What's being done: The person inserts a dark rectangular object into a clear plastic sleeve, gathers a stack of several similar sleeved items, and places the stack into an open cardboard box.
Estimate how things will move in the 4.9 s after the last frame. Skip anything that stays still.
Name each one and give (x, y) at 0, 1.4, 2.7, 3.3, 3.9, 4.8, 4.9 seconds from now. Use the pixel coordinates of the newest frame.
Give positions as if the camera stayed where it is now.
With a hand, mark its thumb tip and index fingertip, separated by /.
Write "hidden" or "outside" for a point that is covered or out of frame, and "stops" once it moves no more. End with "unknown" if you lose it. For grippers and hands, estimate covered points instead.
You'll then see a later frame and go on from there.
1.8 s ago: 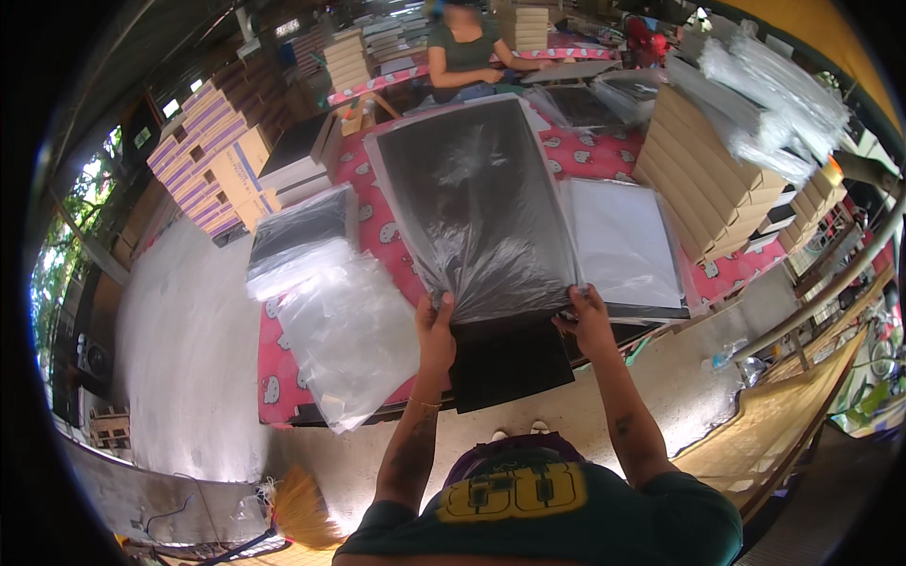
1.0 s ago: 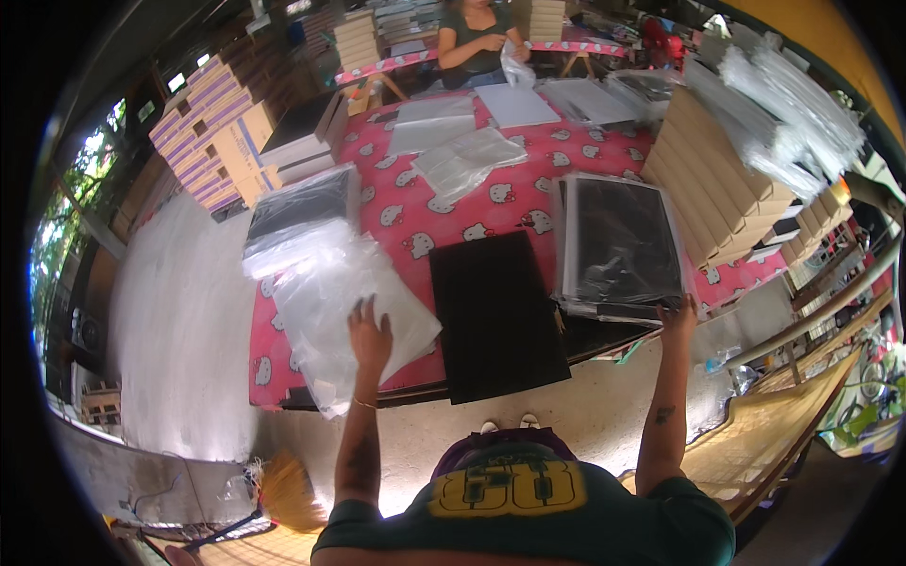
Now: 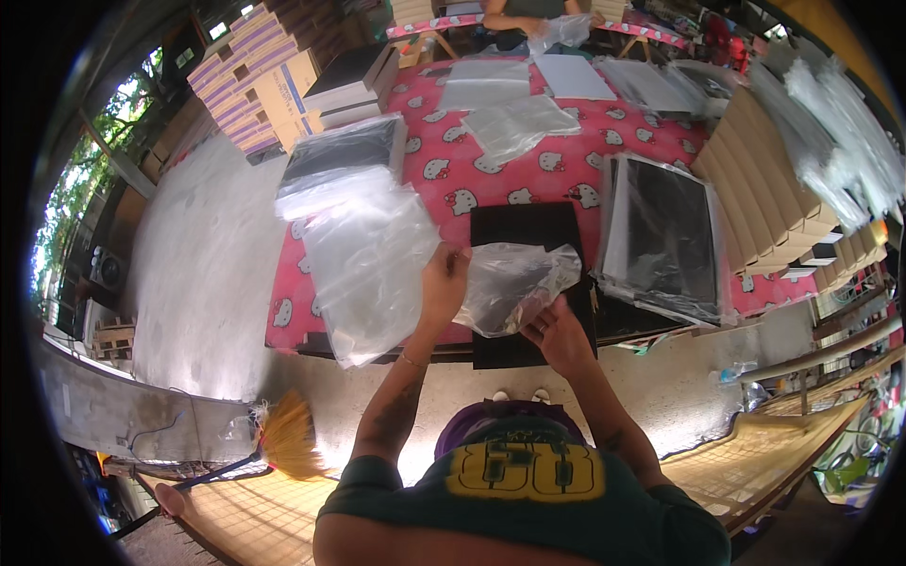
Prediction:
black and white board: (529, 283) (529, 283) (529, 283) (529, 286) (544, 305) (444, 150) (449, 149)
clear plastic sleeve: (512, 286) (542, 295) (549, 371) (536, 381) (554, 304) (447, 152) (453, 151)
left hand: (467, 251)/(462, 256) (470, 303)/(458, 275) (487, 345)/(502, 351) (475, 381)/(468, 355) (392, 302)/(411, 264) (412, 245)/(410, 230) (412, 240)/(414, 226)
right hand: (564, 296)/(540, 297) (607, 321)/(615, 320) (625, 370)/(605, 370) (592, 377)/(596, 347) (676, 279)/(653, 250) (620, 268)/(606, 260) (622, 262)/(611, 254)

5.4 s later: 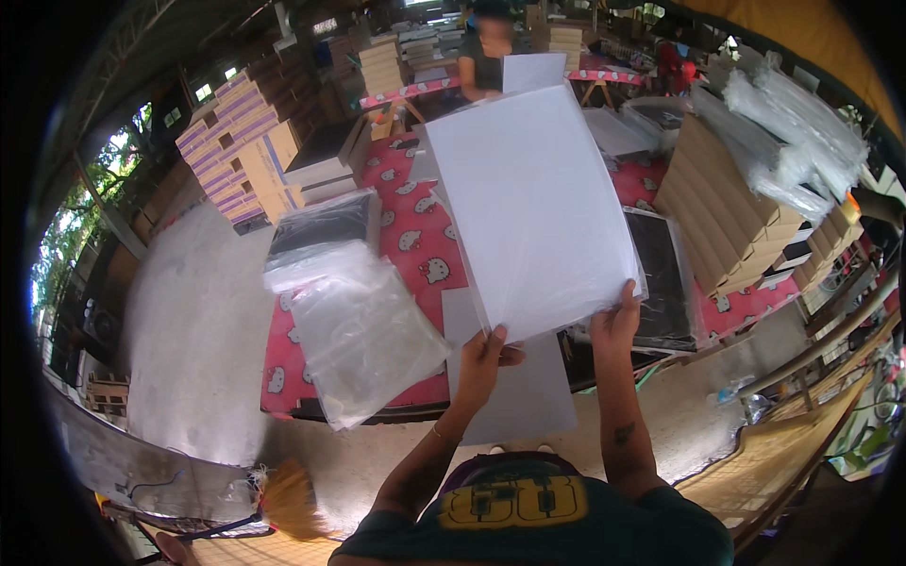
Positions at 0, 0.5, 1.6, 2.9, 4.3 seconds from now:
black and white board: (535, 212) (623, 251) (630, 272) stops
clear plastic sleeve: (535, 216) (622, 256) (630, 276) stops
clear plastic sleeve: (365, 344) (365, 344) (368, 340) (476, 363) (496, 356)
left hand: (500, 327)/(511, 335) (469, 366)/(467, 359) (367, 350)/(368, 351) (442, 337)/(426, 322) (459, 374)/(457, 367)
right hand: (631, 280)/(628, 267) (673, 311)/(673, 306) (565, 337)/(576, 317) (516, 371)/(500, 372) (530, 365)/(548, 356)

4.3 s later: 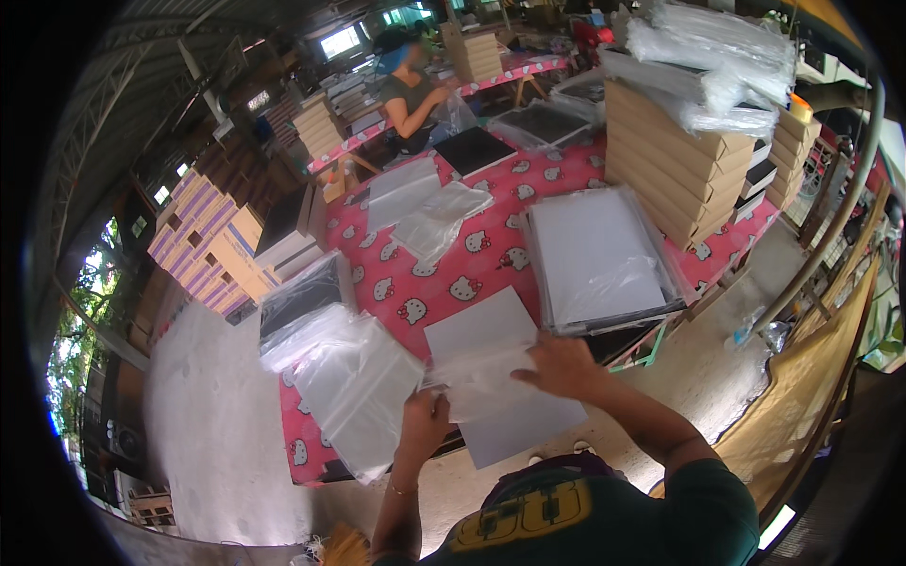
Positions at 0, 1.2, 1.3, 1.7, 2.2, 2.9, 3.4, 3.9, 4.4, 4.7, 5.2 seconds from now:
black and white board: (501, 375) (501, 375) (501, 375) (501, 375) (489, 367) (494, 376) (441, 317) (453, 305) (382, 263) (405, 256) (500, 235)
clear plastic sleeve: (478, 378) (522, 394) (530, 401) (501, 399) (516, 428) (528, 439) (451, 322) (456, 306) (388, 264) (411, 257) (503, 237)
left hand: (454, 404)/(450, 397) (439, 419)/(456, 412) (459, 430)/(474, 424) (428, 416)/(445, 406) (462, 459)/(461, 447) (471, 464)/(466, 457) (362, 360)/(368, 343) (411, 354)/(406, 341) (340, 323)/(339, 314) (375, 319)/(375, 311) (479, 351)/(487, 352)
right hand: (516, 377)/(534, 363) (597, 346)/(571, 359) (598, 348)/(569, 357) (598, 365)/(586, 368) (581, 404)/(572, 397) (602, 408)/(592, 393) (551, 276)/(536, 260) (541, 304)/(534, 302) (559, 295)/(547, 291) (561, 273)/(541, 265) (616, 266)/(596, 260)

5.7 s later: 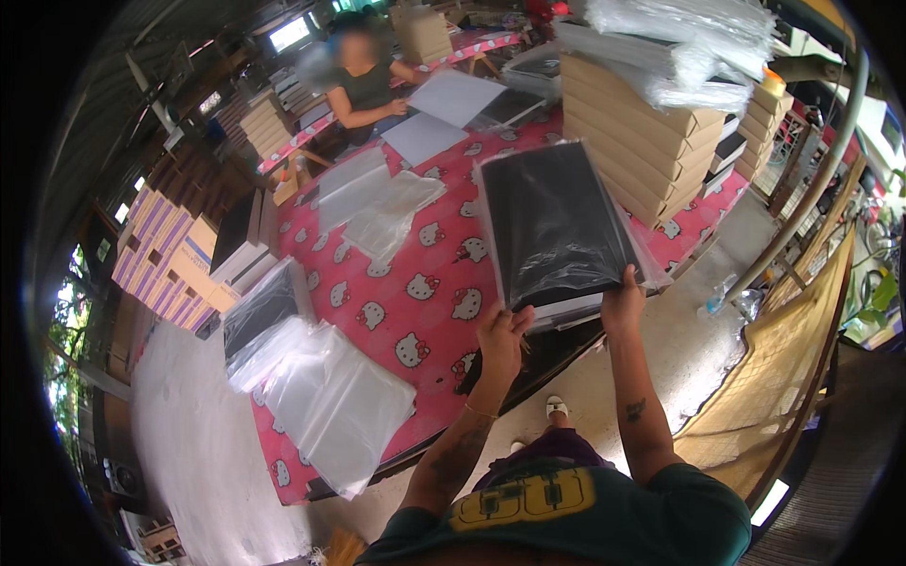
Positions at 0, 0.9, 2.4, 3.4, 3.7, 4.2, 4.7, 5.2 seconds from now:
black and white board: (555, 222) (572, 244) (572, 283) hidden hidden hidden hidden hidden
clear plastic sleeve: (555, 226) (571, 248) (572, 288) hidden hidden hidden hidden hidden
stack of plastic-sleeved boards: (563, 241) (594, 190) (579, 228) (418, 344) (391, 381) (402, 373) (444, 346) (497, 323)
left hand: (508, 313)/(513, 305) (543, 179)/(527, 172) (525, 202)/(521, 214) (367, 363)/(356, 333) (374, 347)/(360, 322) (302, 310)/(290, 279) (384, 271)/(363, 242) (452, 359)/(427, 283)
right hand: (632, 263)/(630, 256) (620, 314)/(609, 328) (631, 322)/(618, 327) (571, 299)/(591, 224) (560, 294)/(580, 178) (467, 344)/(444, 279) stops

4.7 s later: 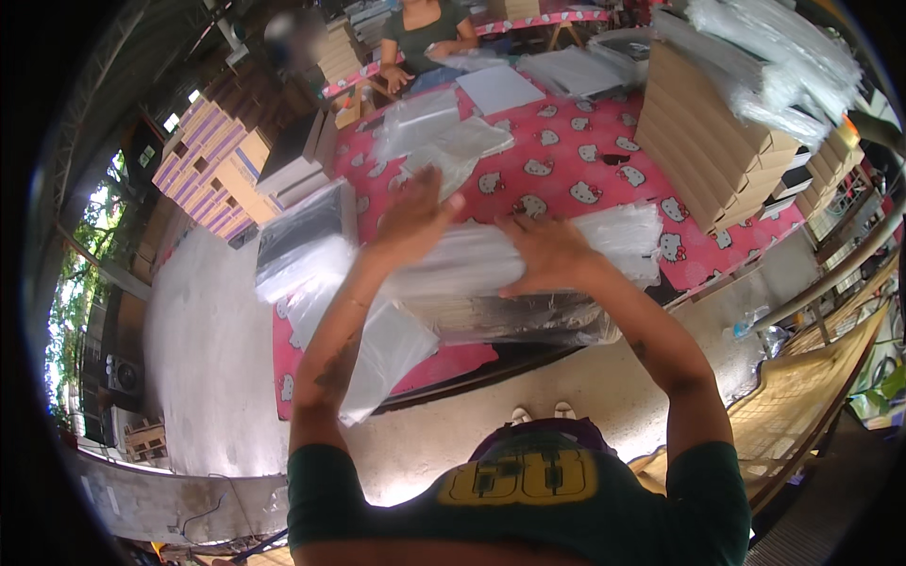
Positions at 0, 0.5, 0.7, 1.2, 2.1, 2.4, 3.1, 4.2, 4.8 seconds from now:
stack of plastic-sleeved boards: (517, 276) (541, 272) (550, 275) (559, 274) stops
left hand: (452, 199)/(435, 168) (497, 302)/(491, 222) (492, 299)/(482, 233) stops
right hand: (513, 296)/(508, 221) (516, 289)/(511, 217) (618, 219)/(617, 182) (686, 243)/(689, 234) (674, 247)/(691, 227) (631, 226)/(627, 218) (701, 222)/(705, 218) (647, 273)/(644, 258) (656, 278)/(663, 260)

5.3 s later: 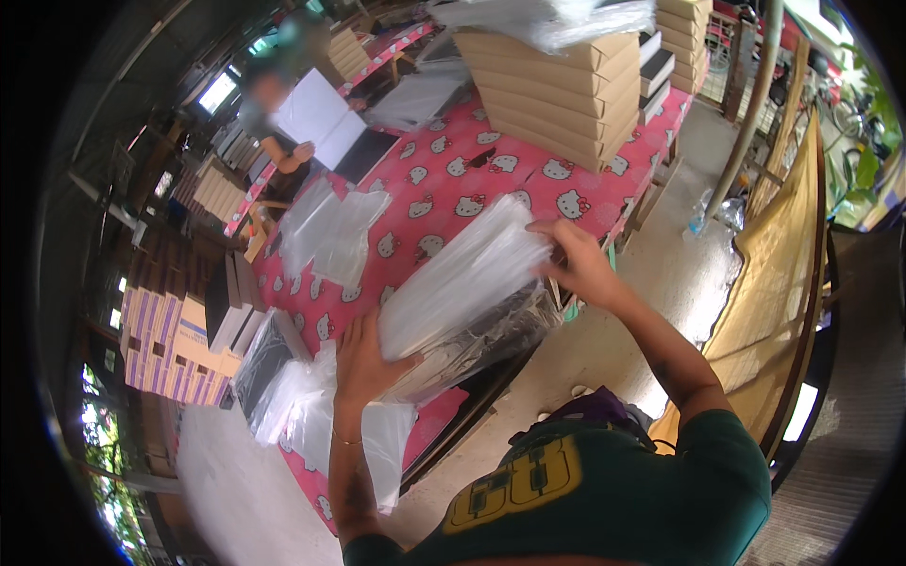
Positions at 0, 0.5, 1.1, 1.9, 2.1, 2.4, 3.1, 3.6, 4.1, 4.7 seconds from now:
stack of plastic-sleeved boards: (467, 300) (469, 298) (472, 295) (459, 303) (434, 324) (433, 328) (429, 327) (430, 316) (397, 284) (413, 242)
left hand: (417, 359)/(377, 306) (419, 359)/(379, 307) (421, 358)/(380, 306) (419, 359)/(376, 308) (312, 297)/(281, 264) (387, 317)/(363, 290) (373, 396)/(371, 384) (374, 372)/(361, 368) (327, 301)/(277, 281) (446, 214)/(391, 171)
right hand: (536, 267)/(536, 234) (547, 260)/(545, 230) (421, 345)/(390, 286) (441, 345)/(399, 279) (451, 343)/(408, 284) (448, 342)/(406, 281) (443, 350)/(410, 297) (446, 331)/(416, 286) (457, 291)/(443, 221) (469, 252)/(466, 186)

